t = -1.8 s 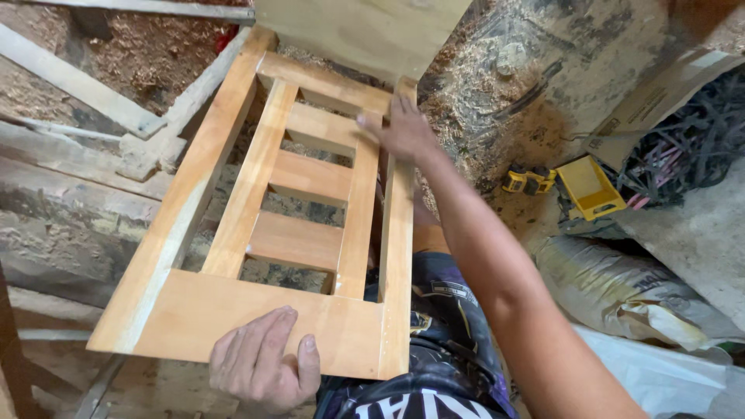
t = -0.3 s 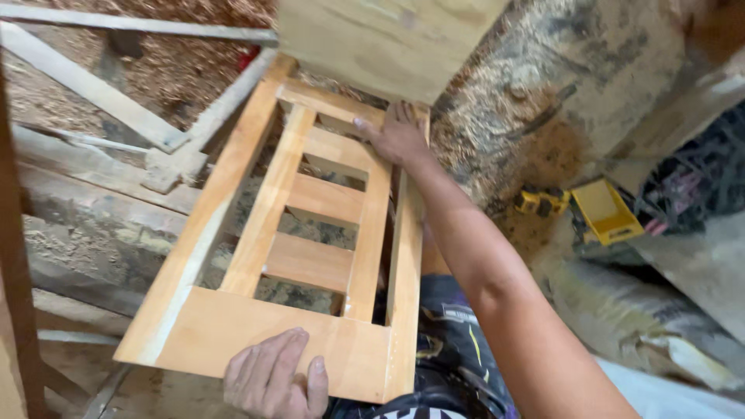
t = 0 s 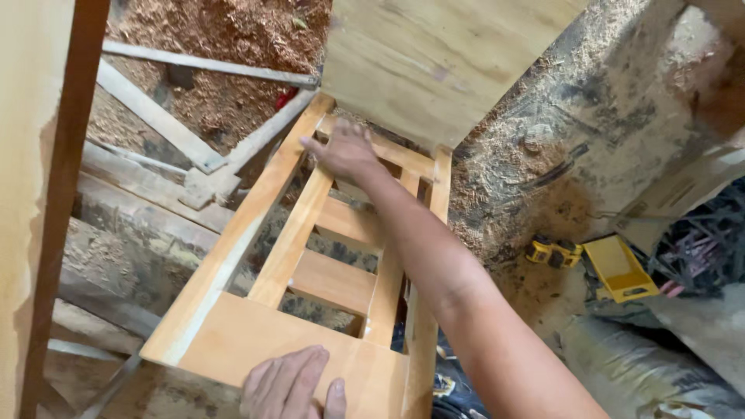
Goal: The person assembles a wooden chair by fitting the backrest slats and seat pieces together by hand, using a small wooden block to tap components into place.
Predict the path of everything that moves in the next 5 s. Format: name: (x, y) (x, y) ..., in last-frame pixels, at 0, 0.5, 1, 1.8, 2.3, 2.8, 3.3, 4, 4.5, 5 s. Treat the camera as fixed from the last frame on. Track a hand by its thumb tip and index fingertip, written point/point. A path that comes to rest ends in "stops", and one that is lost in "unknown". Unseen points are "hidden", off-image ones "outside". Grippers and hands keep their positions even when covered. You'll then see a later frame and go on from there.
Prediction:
wooden slat-back chair with pale streak: (367, 169) (319, 190) (303, 194) (315, 184) (317, 172) (304, 195) (293, 204) (294, 203) (277, 198) (302, 188)
left hand: (334, 370)/(320, 346) (334, 361)/(316, 336) (334, 360)/(315, 333) (339, 354)/(318, 326) (336, 346)/(313, 320) (324, 361)/(311, 332) (305, 387)/(278, 351) (313, 365)/(310, 361) (313, 356)/(309, 358) (321, 361)/(322, 358)
right hand: (305, 138)/(344, 115) (366, 145)/(399, 138) (348, 146)/(378, 135) (284, 180)/(303, 138) (300, 248)/(307, 186) (271, 325)/(245, 253) (241, 204)/(232, 150) (239, 265)/(211, 215) (242, 322)/(190, 290) (256, 196)/(251, 159)

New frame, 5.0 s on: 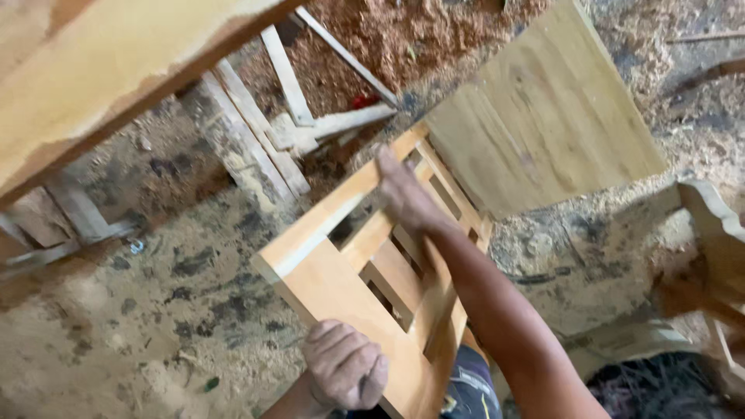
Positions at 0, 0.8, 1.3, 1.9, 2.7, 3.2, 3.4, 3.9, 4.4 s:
wooden slat-back chair with pale streak: (440, 198) (446, 180) (429, 190) (471, 199) (573, 191) (572, 181) (545, 150) (603, 178) (595, 136)
left hand: (380, 354)/(374, 353) (380, 361)/(373, 354) (368, 362)/(363, 354) (437, 270)/(426, 271) (548, 227)/(572, 166) (480, 155)/(522, 13) (476, 136)/(496, 57) (613, 110)/(623, 25) (642, 37)/outside
right hand: (374, 181)/(374, 148) (371, 131)/(402, 127) (394, 110)/(415, 120) (502, 168)/(506, 145) (600, 318)/(592, 298) (555, 294)/(608, 295) (557, 287)/(586, 279) (733, 316)/outside (616, 297)/(626, 294)

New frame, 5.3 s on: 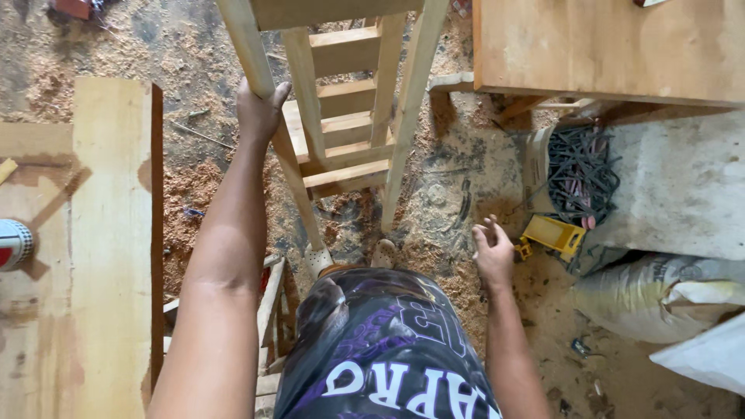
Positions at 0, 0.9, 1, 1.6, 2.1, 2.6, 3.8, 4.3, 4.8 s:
wooden slat-back chair with pale streak: (343, 128) (340, 157) (342, 162) (366, 166) (403, 165) (684, 133) outside (561, 166) (469, 114)
small folded brown sandpaper: hidden (403, 158) (417, 149) (407, 85) (494, 131) hidden hidden hidden hidden
left hand: (288, 86)/(268, 84) (338, 81)/(283, 54) (339, 78)/(279, 54) (239, 140)/(181, 121) (252, 175)/(269, 180) (479, 113)/(469, 122) (591, 268)/(609, 244) (451, 187)/(441, 183) (287, 168)/(279, 177)
right hand: (475, 229)/(482, 220) (414, 174)/(408, 152) (423, 164)/(419, 147) (370, 127)/(394, 94) (469, 139)/(475, 143) (694, 126)/(689, 137) outside (665, 184)/(659, 184) (513, 154)/(509, 152)

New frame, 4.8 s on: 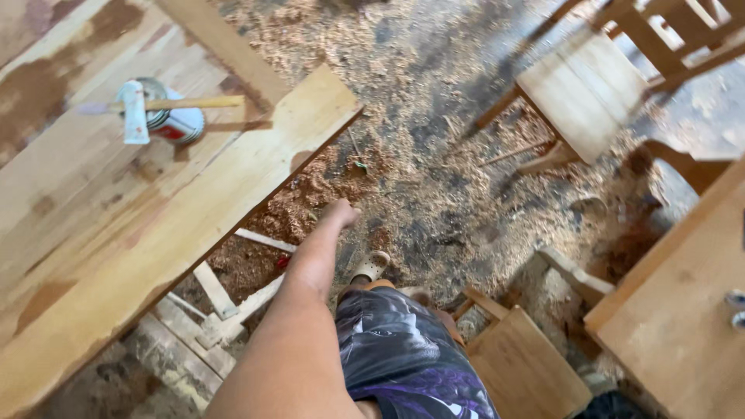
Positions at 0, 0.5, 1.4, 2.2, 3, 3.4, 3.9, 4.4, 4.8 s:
wooden slat-back chair with light seat: (594, 81) (594, 81) (594, 81) (684, 30) (723, 19) (727, 6) (705, 17) (701, 12) outside
small folded brown sandpaper: hidden hidden hidden (727, 91) outside outside outside outside outside
left hand: (361, 213)/(350, 211) (336, 226)/(324, 222) (452, 109)/(439, 108) outside outside outside outside outside outside
right hand: (532, 397)/(531, 390) (527, 276)/(520, 262) (563, 252)/(560, 257) (718, 90)/(731, 85) outside outside outside outside outside

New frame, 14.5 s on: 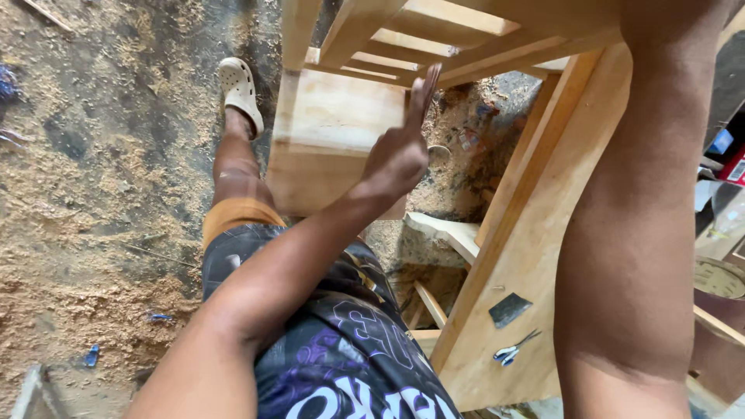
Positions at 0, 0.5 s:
small folded brown sandpaper: (424, 93) (416, 110)
left hand: (449, 143)/(450, 116) (433, 139)/(457, 115)

